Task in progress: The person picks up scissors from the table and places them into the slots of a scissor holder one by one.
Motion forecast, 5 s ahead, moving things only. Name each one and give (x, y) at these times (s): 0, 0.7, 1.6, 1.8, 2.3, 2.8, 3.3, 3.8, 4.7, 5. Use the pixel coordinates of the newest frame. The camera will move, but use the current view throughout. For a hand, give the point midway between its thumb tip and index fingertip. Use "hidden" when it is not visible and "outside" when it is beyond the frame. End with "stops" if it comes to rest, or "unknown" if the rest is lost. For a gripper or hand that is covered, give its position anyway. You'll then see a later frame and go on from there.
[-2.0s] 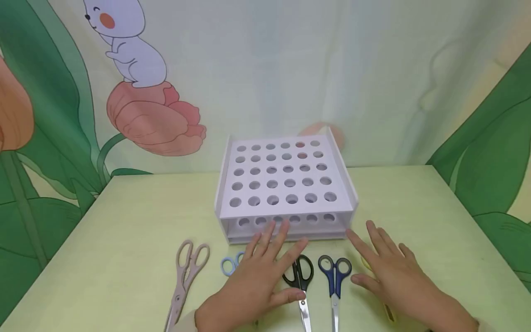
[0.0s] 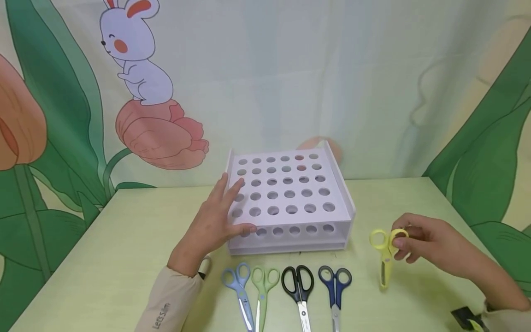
yellow scissors: (387, 255) (376, 213) (337, 186) (337, 189) (330, 201) stops
right hand: (384, 235) (380, 193) (342, 172) (339, 175) (331, 189) (332, 190) (333, 193) (336, 246) (338, 280) (346, 282)

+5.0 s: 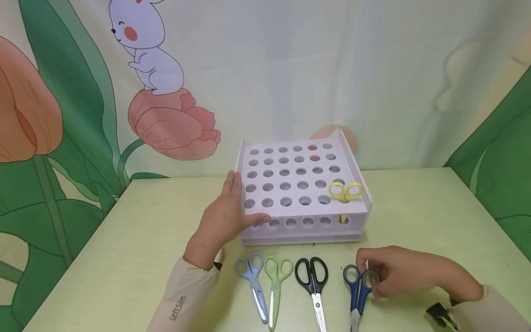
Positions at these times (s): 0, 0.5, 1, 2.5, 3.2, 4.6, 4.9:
navy blue scissors: (358, 302) (366, 280) (362, 242) (320, 171) (310, 183) (306, 191) (305, 191)
right hand: (361, 276) (361, 244) (367, 213) (335, 157) (316, 169) (309, 178) (308, 178)

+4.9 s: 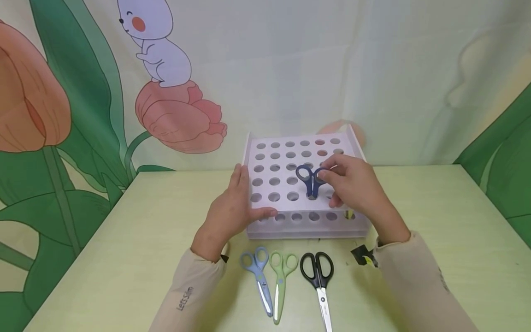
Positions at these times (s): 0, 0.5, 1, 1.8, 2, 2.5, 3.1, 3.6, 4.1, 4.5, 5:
right hand: (316, 173) (319, 168) (329, 165) (322, 238) (320, 242) (316, 262) (331, 243) (348, 260) (344, 256) (338, 237) (342, 237)

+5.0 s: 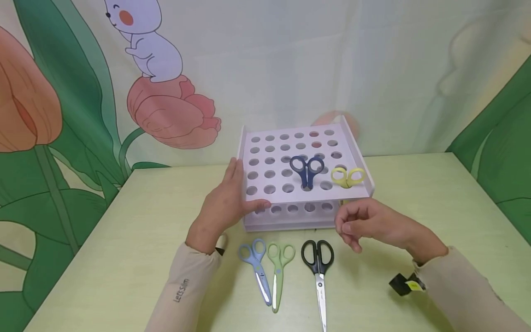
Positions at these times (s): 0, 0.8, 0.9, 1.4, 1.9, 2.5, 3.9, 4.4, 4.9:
black scissors: (319, 275) (319, 275) (319, 275) (319, 275) (319, 275) (317, 282) (314, 274) (314, 274) (311, 257)
right hand: (336, 227) (329, 227) (330, 228) (334, 228) (323, 239) (317, 259) (316, 246) (320, 251) (317, 230)

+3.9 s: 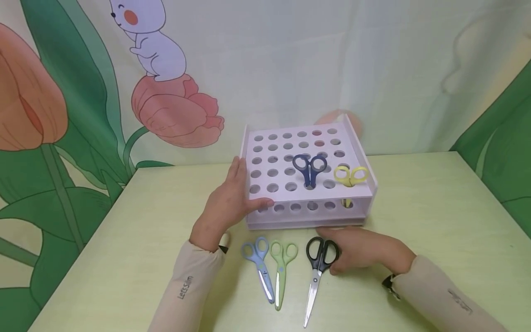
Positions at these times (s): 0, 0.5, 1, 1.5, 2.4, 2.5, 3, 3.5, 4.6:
black scissors: (317, 272) (317, 273) (314, 255) (324, 246) (313, 184) (310, 177) (288, 167) (272, 162) (274, 178)
right hand: (319, 244) (323, 250) (320, 229) (322, 213) (323, 165) (321, 160) (300, 149) (284, 145) (277, 165)

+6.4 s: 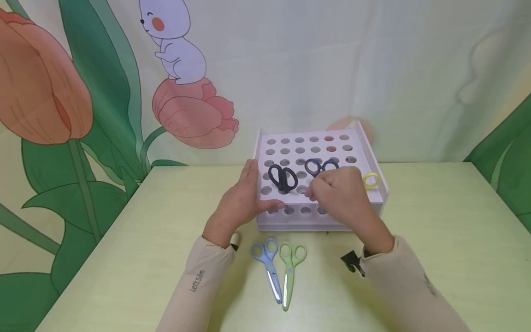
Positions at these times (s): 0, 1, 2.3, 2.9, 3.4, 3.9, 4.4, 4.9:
light green scissors: (290, 268) (290, 268) (302, 274) (320, 261) (330, 243) (342, 227) (362, 206) (384, 182)
right hand: (311, 191) (300, 237) (307, 255) (311, 231) (324, 217) (341, 207) (365, 189) (389, 166)

